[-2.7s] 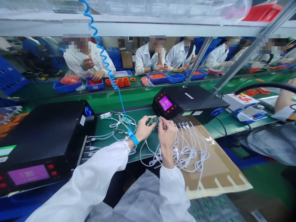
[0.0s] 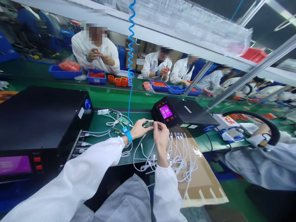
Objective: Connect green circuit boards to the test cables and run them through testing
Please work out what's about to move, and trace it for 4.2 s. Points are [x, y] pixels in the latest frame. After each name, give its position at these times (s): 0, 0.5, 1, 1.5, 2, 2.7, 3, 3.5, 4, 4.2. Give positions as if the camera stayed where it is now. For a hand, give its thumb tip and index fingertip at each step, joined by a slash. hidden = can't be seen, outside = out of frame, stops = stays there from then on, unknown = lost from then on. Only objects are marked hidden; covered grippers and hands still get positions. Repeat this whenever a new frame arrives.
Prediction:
green circuit board: [148, 124] [140, 119] [145, 127] stops
green circuit board: hidden [143, 130] [146, 131] [150, 138] [149, 129] [152, 134] stops
white test cable: hidden [146, 160] [147, 157] [161, 156] [168, 151] [174, 157] [176, 158] [176, 158] [177, 160] [177, 161]
left hand: [153, 128]/[154, 123] [150, 119]/[146, 119] [145, 122]/[145, 123] [153, 131]/[151, 128] [151, 119]/[147, 120] [152, 124]/[151, 123] [152, 125]/[153, 125] stops
right hand: [155, 122]/[154, 123] [145, 121]/[145, 121] [149, 161]/[144, 155] [148, 150]/[148, 149] [159, 143]/[159, 139] [156, 144]/[155, 140] stops

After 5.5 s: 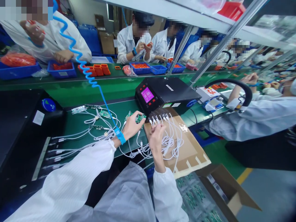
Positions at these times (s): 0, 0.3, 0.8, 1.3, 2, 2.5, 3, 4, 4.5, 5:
green circuit board: [140, 118] [142, 121] [144, 123] [145, 125] [144, 125] [141, 124] [140, 119] [138, 121] stops
green circuit board: hidden hidden hidden hidden hidden hidden hidden [131, 122] [141, 126] [139, 129]
white test cable: [145, 149] [144, 149] [145, 149] [145, 150] [144, 150] [143, 149] [139, 146] [141, 145] stops
left hand: [144, 118]/[143, 116] [146, 122]/[146, 121] [147, 123]/[149, 122] [147, 125]/[149, 124] [146, 125]/[148, 124] [145, 124]/[146, 123] [143, 119]/[145, 117] [136, 112]/[134, 113] [144, 120]/[144, 119] [143, 123]/[146, 121]
right hand: [157, 125]/[152, 122] [151, 122]/[150, 120] [151, 122]/[149, 121] [152, 122]/[149, 121] [150, 121]/[148, 121] [148, 122]/[148, 121] [140, 132]/[154, 122] [137, 132]/[138, 126] [143, 151]/[143, 154] [144, 152]/[143, 154]

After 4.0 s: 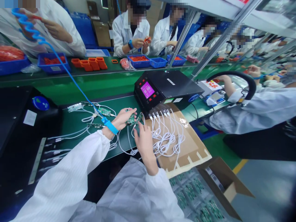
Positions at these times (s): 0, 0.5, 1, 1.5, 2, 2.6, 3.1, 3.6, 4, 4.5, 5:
green circuit board: [131, 120] [141, 123] [140, 126] [141, 128] [144, 130] [142, 130] [143, 130] [149, 133] stops
left hand: [136, 109]/[134, 109] [145, 117]/[145, 116] [144, 120]/[146, 118] [145, 121]/[146, 121] [148, 123]/[150, 122] [147, 123]/[145, 119] [143, 121]/[145, 120] [148, 123]/[149, 122] stops
right hand: [137, 129]/[138, 123] [144, 149]/[144, 151] [145, 150]/[144, 151] [157, 158]/[155, 156] [146, 166]/[148, 157] [152, 157]/[148, 160] [158, 157]/[156, 157] [159, 153]/[156, 146] stops

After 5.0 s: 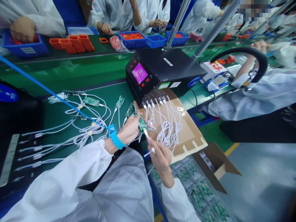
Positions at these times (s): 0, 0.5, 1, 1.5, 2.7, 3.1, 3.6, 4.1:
green circuit board: [142, 123] [142, 123] [144, 125] [146, 120] [156, 129] [155, 132] [155, 134] [160, 133]
green circuit board: hidden hidden hidden [141, 108] [150, 118] [151, 119] [152, 121] [155, 121]
white test cable: [150, 136] [150, 136] [150, 138] [153, 134] [155, 145] [156, 145] [156, 145] [158, 147]
left hand: [140, 114]/[142, 114] [139, 115]/[142, 114] [139, 116]/[141, 113] [146, 106]/[149, 103] [162, 112]/[158, 118] [165, 114]/[160, 120] [166, 116]/[162, 121] [169, 118]/[165, 121]
right hand: [151, 144]/[150, 138] [151, 143]/[149, 138] [149, 142]/[149, 137] [152, 147]/[153, 139] [165, 123]/[163, 120] [165, 123]/[163, 119] [166, 123]/[163, 121] [167, 123]/[164, 122]

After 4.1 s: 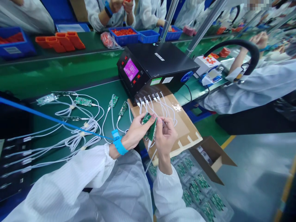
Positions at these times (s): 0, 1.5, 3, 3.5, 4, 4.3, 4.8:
green circuit board: [152, 130] [143, 114] hidden hidden hidden hidden [137, 117]
green circuit board: hidden hidden [139, 120] [139, 121] [139, 123] [147, 124] [155, 126]
green circuit board: [146, 118] [130, 109] [135, 113] [135, 114] [136, 116] [143, 114] [150, 117]
white test cable: [150, 144] [139, 129] [146, 132] stops
white test cable: hidden hidden [161, 129] [161, 129] [164, 134] [168, 130] [173, 131]
white test cable: [172, 121] [172, 121] [171, 125] [178, 129] stops
left hand: [160, 114]/[157, 117] [130, 92]/[133, 99] [136, 104]/[140, 102] [136, 106]/[140, 104] [139, 111]/[139, 107] [146, 112]/[148, 109] [152, 108]/[154, 107]
right hand: [159, 119]/[156, 119] [153, 118]/[151, 115] [152, 141]/[152, 139] [176, 154]/[170, 151] [139, 147]/[138, 143] [157, 147]/[154, 143] [154, 144]/[151, 144]

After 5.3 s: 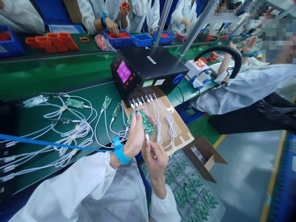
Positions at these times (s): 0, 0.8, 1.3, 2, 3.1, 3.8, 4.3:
green circuit board: [148, 125] [148, 125] [150, 129] [156, 139] [159, 141] [161, 143] [172, 140]
green circuit board: [143, 117] [143, 117] [148, 122] [159, 131] [157, 129] [159, 131] [151, 119]
white test cable: [159, 130] [158, 131] [160, 137] [156, 151] [155, 151] [154, 151] [156, 140]
left hand: [142, 110]/[144, 107] [146, 112]/[147, 110] [146, 114]/[153, 115] [161, 125]/[164, 126] [169, 130]/[167, 124] [173, 132]/[174, 130] [171, 122]/[166, 113]
right hand: [147, 144]/[144, 142] [155, 153]/[149, 146] [153, 166]/[149, 166] [165, 131]/[163, 128] [169, 132]/[167, 130] [172, 135]/[170, 134] [183, 133]/[180, 133]

